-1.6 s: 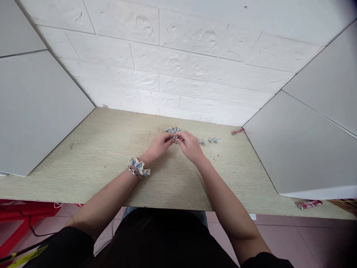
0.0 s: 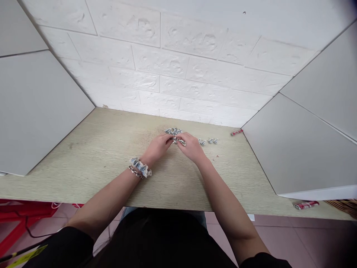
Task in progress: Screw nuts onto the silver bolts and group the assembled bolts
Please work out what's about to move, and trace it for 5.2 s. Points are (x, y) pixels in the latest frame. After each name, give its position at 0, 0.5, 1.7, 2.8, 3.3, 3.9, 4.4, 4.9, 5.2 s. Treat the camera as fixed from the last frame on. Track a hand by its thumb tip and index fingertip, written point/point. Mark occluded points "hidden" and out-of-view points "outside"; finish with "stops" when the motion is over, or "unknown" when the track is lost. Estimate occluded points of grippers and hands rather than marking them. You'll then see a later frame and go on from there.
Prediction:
right hand: (179, 142)/(174, 138) (176, 140)/(178, 143) (178, 142)/(176, 139) (179, 142)/(174, 139) (178, 143)/(175, 138) (177, 140)/(182, 150) (177, 142)/(176, 143) (177, 141)/(176, 139) (179, 137)/(179, 144)

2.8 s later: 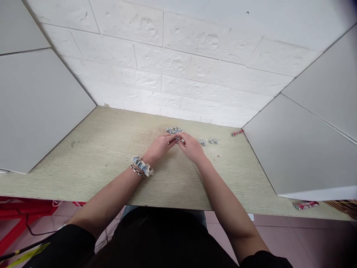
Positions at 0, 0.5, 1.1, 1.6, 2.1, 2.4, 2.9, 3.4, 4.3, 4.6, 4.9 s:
right hand: (180, 142)/(175, 138) (179, 142)/(176, 138) (178, 139)/(183, 150) (178, 141)/(177, 142) (178, 141)/(178, 138) (180, 137)/(180, 143) stops

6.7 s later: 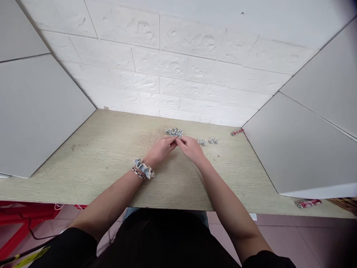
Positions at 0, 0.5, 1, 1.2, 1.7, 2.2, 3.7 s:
left hand: (178, 144)/(180, 140) (178, 144)/(180, 140) (178, 145)/(181, 140) (179, 146)/(181, 141) (177, 143)/(178, 141) (175, 137)/(177, 141) (177, 138)/(173, 144)

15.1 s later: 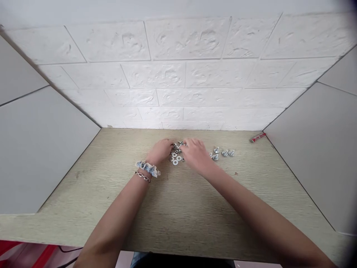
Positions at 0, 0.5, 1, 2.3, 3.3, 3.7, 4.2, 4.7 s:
bunch of assembled silver bolts: (221, 153) (221, 153) (221, 153) (221, 153) (223, 161) (225, 158) (244, 160) (247, 162)
silver bolt: hidden (163, 143) (173, 153) (217, 150) hidden hidden hidden hidden
left hand: (173, 145)/(173, 149) (163, 142)/(165, 143) (171, 150)/(176, 151) (177, 156)/(181, 153) (171, 153)/(175, 152) (172, 156)/(176, 154) (169, 154)/(173, 153) (168, 155)/(174, 153)
right hand: (185, 151)/(182, 152) (172, 156)/(174, 156) (171, 165)/(172, 165) (218, 148)/(221, 153) (201, 155)/(201, 153) (213, 151)/(213, 152) (239, 151)/(237, 149) (193, 152)/(191, 148)

